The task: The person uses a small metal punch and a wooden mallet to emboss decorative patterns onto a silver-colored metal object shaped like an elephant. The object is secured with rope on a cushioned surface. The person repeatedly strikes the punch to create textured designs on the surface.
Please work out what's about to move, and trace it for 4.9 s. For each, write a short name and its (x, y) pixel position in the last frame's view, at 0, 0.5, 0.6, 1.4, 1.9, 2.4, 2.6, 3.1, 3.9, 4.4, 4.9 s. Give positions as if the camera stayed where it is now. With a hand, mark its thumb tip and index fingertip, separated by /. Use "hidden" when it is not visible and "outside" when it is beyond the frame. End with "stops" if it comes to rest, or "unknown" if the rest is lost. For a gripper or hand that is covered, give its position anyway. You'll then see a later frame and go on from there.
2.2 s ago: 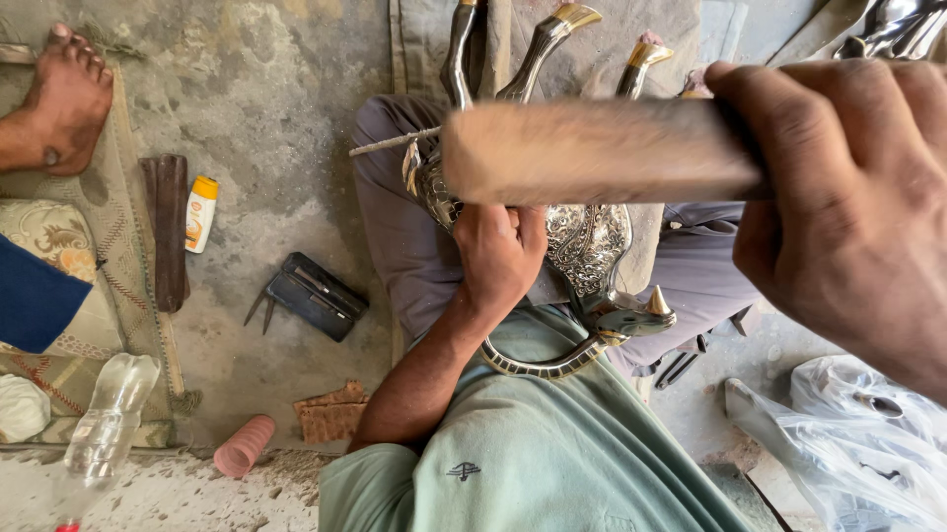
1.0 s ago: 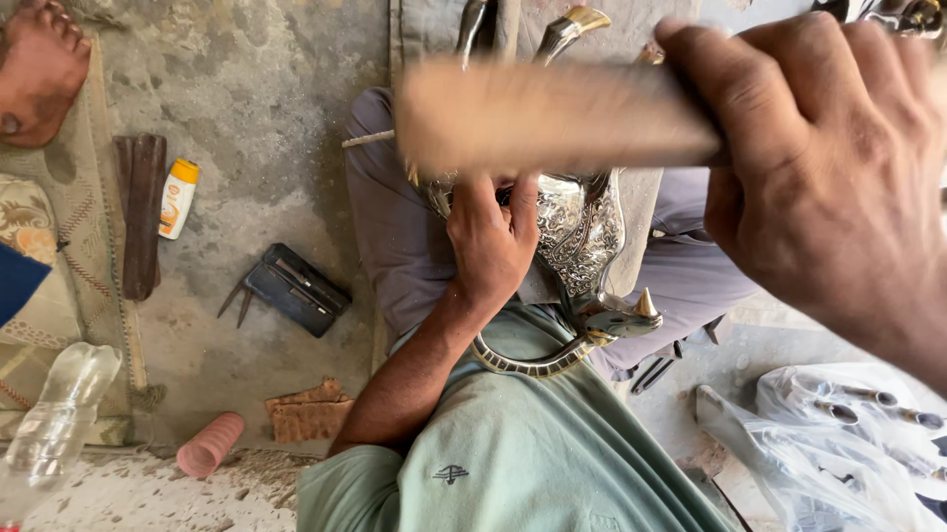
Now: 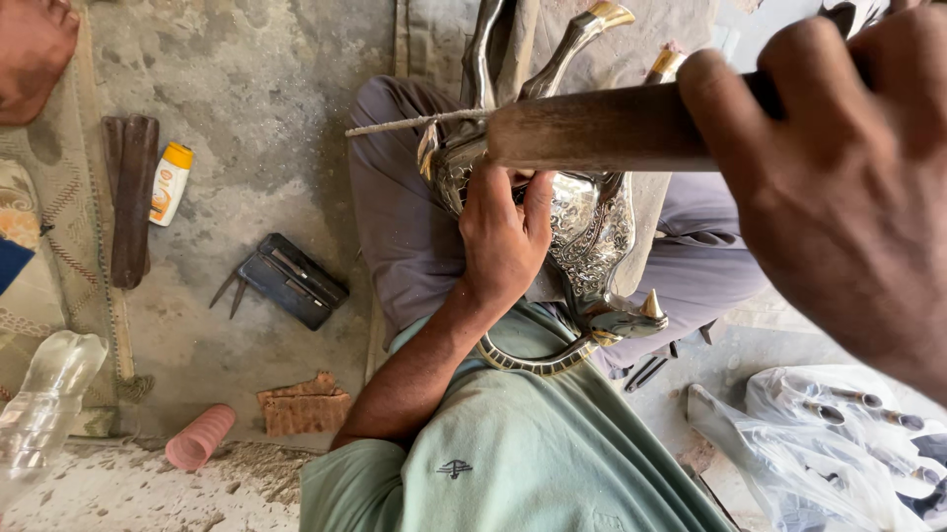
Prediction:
wooden mallet stick: (658, 127) (659, 117) (615, 101) (646, 104) (621, 91) (661, 111) (654, 106) (652, 111) (652, 115) (635, 138) (660, 137)
left hand: (550, 168)/(528, 162) (551, 167)/(527, 162) (548, 169)/(527, 156) (546, 167)/(525, 160) (545, 167)/(521, 163) (540, 169)/(517, 157) (544, 172)/(517, 155) (540, 176)/(520, 169) (545, 180)/(522, 171) (543, 184)/(523, 185) (540, 189)/(524, 176)
right hand: (752, 130)/(704, 80) (732, 118)/(692, 59) (747, 122)/(687, 49) (759, 90)/(692, 37) (742, 61)/(688, 23) (743, 82)/(688, 31) (746, 96)/(717, 66) (732, 90)/(696, 60) (738, 116)/(706, 60) (761, 131)/(703, 61) (778, 138)/(742, 109)

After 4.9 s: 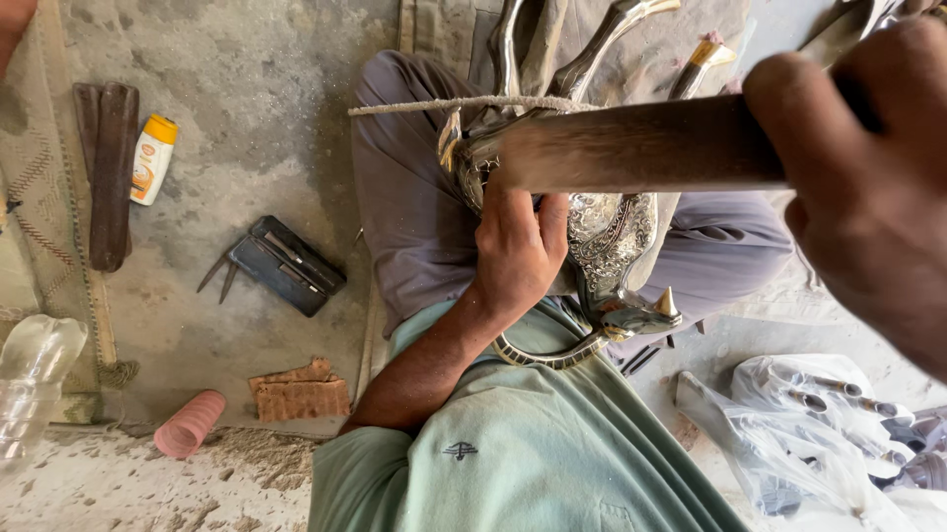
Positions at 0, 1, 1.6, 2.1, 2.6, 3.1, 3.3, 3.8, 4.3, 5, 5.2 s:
wooden mallet stick: (695, 143) (707, 151) (682, 160) (678, 167) (820, 252) (731, 259) (721, 256) (787, 271) (807, 251) (808, 242) (797, 241)
small metal punch: hidden (539, 195) hidden hidden (452, 184) (542, 209) (598, 169) (681, 194) stops
left hand: (558, 190)/(543, 176) (559, 197)/(544, 187) (554, 195)/(538, 197) (561, 188)/(544, 180) (470, 176)/(445, 142) (562, 208)/(544, 179) (614, 197)/(605, 147) (666, 222)/(701, 176) stops
right hand: (820, 150)/(788, 119) (780, 159)/(763, 116) (781, 162)/(759, 107) (782, 182)/(759, 116) (759, 280)/(783, 283) (689, 279)/(707, 285) (681, 277)/(702, 284) (747, 300)/(781, 289) (792, 272)/(836, 233) (776, 271)/(808, 244) (774, 263)/(799, 239)

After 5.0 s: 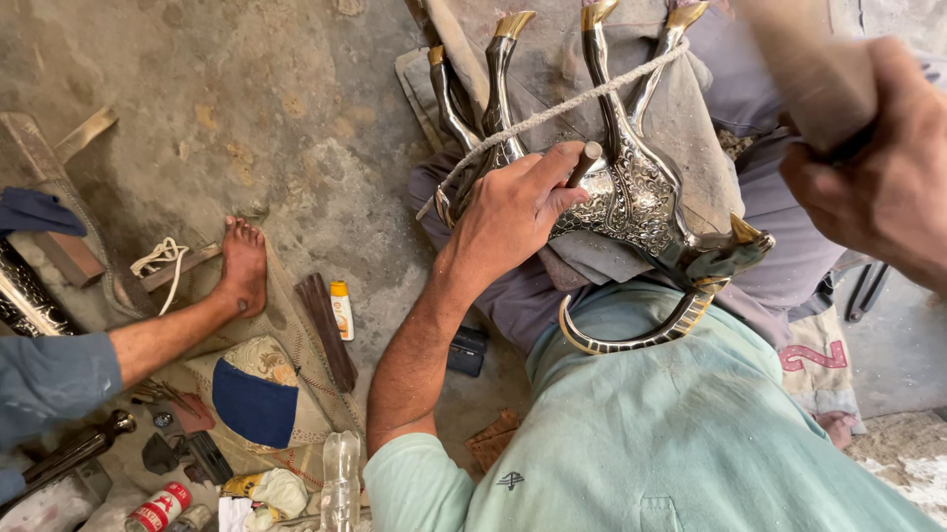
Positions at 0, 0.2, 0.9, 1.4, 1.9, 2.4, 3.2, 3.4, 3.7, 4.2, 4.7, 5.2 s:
wooden mallet stick: (821, 89) (811, 93) (794, 116) (841, 81) (720, 119) (776, 82) (766, 112) (762, 127) (731, 134) (725, 58) (682, 126) (769, 127)
small metal punch: (583, 166) (585, 167) (589, 176) (569, 171) (567, 178) (577, 166) (575, 180) (590, 179) (532, 187) (534, 185) (542, 198) (541, 154)
left hand: (589, 197)/(585, 146) (587, 199)/(585, 146) (586, 207)/(588, 156) (581, 200)/(569, 148) (580, 198)/(571, 152) (582, 201)/(578, 144) (586, 211)/(583, 157) (586, 213)/(583, 164) (554, 201)/(530, 169) (556, 203)/(532, 172) (561, 207)/(542, 183) (554, 192)/(540, 143)
right hand: (802, 149)/(823, 91) (799, 138)/(811, 91) (790, 172)/(804, 135) (768, 153)/(787, 93) (789, 128)/(761, 82) (769, 135)/(778, 85) (778, 150)/(786, 91) (775, 155)/(775, 117) (805, 154)/(788, 118) (742, 115)/(706, 78) (749, 116)/(735, 77) (796, 178)/(817, 131)

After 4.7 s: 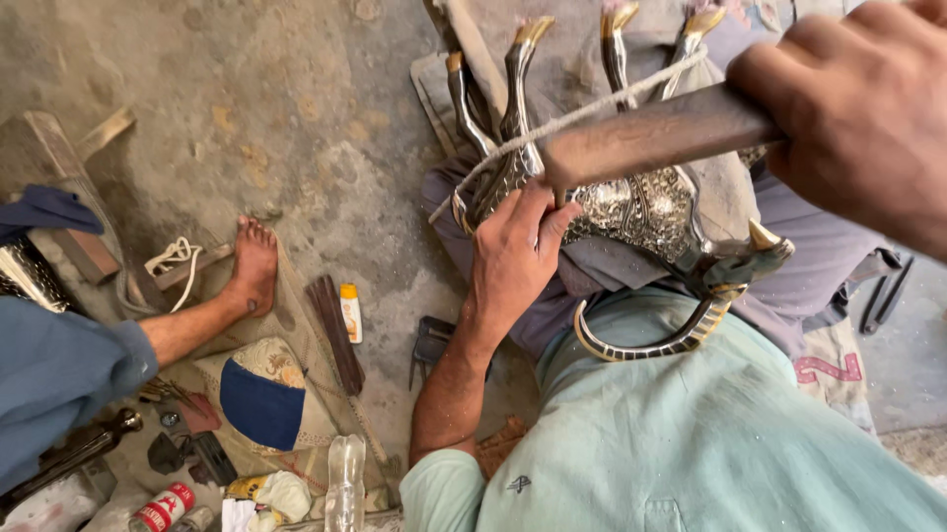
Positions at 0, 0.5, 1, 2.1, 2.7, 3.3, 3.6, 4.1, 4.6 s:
wooden mallet stick: (703, 123) (793, 125) (858, 158) (840, 197) (745, 230) (760, 221) (762, 234) (778, 205) (762, 209)
small metal punch: (559, 194) (559, 150) (622, 172) (625, 175) (626, 181) (618, 157) (625, 168) stops
left hand: (578, 203)/(559, 179) (571, 188)/(559, 139) (596, 195)/(622, 155) (589, 189)/(624, 163) (590, 188)/(627, 168) (610, 186)/(618, 143) (604, 194)/(626, 150) (601, 189)/(630, 148) (595, 185)/(634, 156)
right hand: (773, 113)/(759, 73) (820, 177)/(843, 129) (815, 227)/(880, 141) (781, 259)/(865, 195) (782, 296)/(794, 213) (787, 288)/(808, 207) (799, 304)/(806, 222) (814, 276)/(844, 187) (785, 283)/(809, 204)

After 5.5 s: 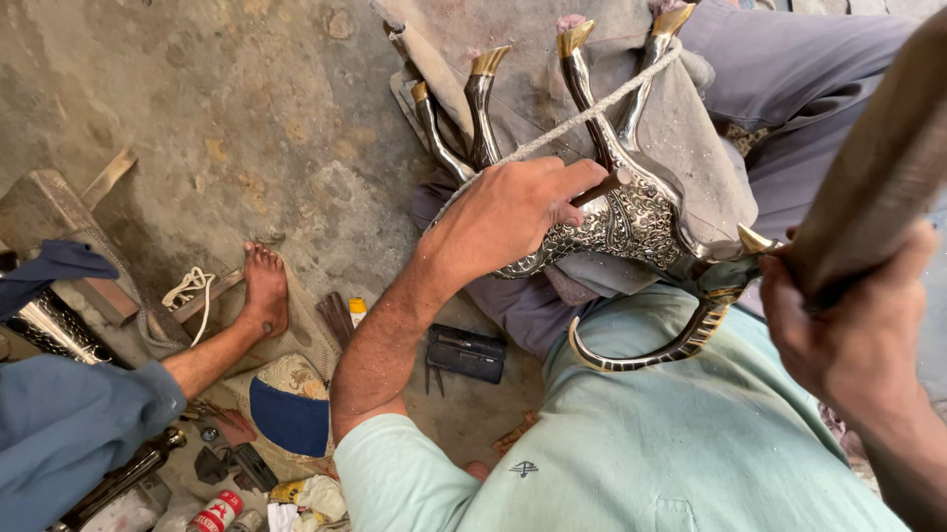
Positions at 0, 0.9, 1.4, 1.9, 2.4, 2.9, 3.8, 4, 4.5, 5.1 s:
wooden mallet stick: (873, 185) (747, 217) (812, 201) (743, 228) (742, 231) (791, 183) (909, 141) (907, 132) (941, 159) (941, 164)
small metal punch: (602, 188) (599, 176) (603, 180) (605, 184) (585, 180) (590, 175) (445, 293) (456, 286) (482, 239) (480, 261)
left hand: (582, 216)/(599, 174) (575, 200)/(596, 163) (566, 197)/(600, 162) (576, 206)/(598, 173) (580, 203)/(594, 157) (555, 191)/(587, 163) (461, 288)/(438, 278) (471, 285)/(449, 272) (504, 237)/(475, 225) (499, 258)/(469, 251)
right hand: (767, 263)/(840, 193) (799, 280)/(805, 198) (769, 263)/(848, 188) (779, 297)/(796, 214) (780, 300)/(792, 221) (781, 246)/(818, 172) (840, 181)/(871, 162) (834, 175)/(871, 152) (849, 202)/(885, 185) (852, 207)/(891, 181)

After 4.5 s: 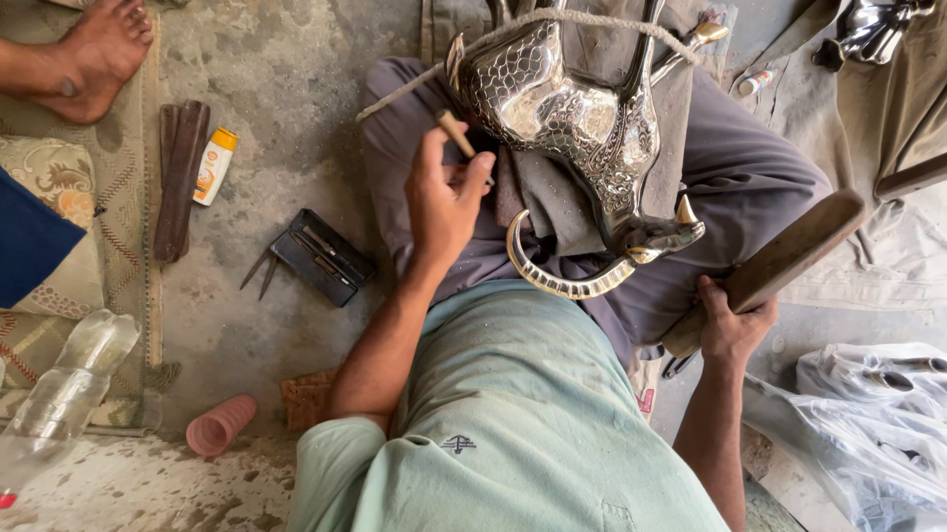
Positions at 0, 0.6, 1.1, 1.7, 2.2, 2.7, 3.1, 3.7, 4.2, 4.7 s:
wooden mallet stick: (767, 272) (760, 278) (813, 249) (713, 181) (629, 167) (655, 165) (609, 159) (614, 174) (614, 181) (626, 180)
small metal punch: (465, 146) (468, 155) (538, 177) (521, 196) hidden hidden hidden hidden hidden hidden
left hand: (489, 156)/(464, 129) (488, 164)/(468, 136) (558, 193)/(560, 155) (550, 193)/(516, 182) (547, 196)/(540, 171) (542, 207)/(540, 186) (540, 212)/(543, 191) stops
right hand: (707, 281)/(728, 279) (704, 288)/(726, 282) (743, 275)/(780, 255) (768, 198)/(783, 149) (703, 187)/(693, 120) (695, 160)/(684, 125) (656, 160)/(661, 130) (682, 170)/(673, 129) (694, 178)/(685, 126) (700, 177)/(696, 146)

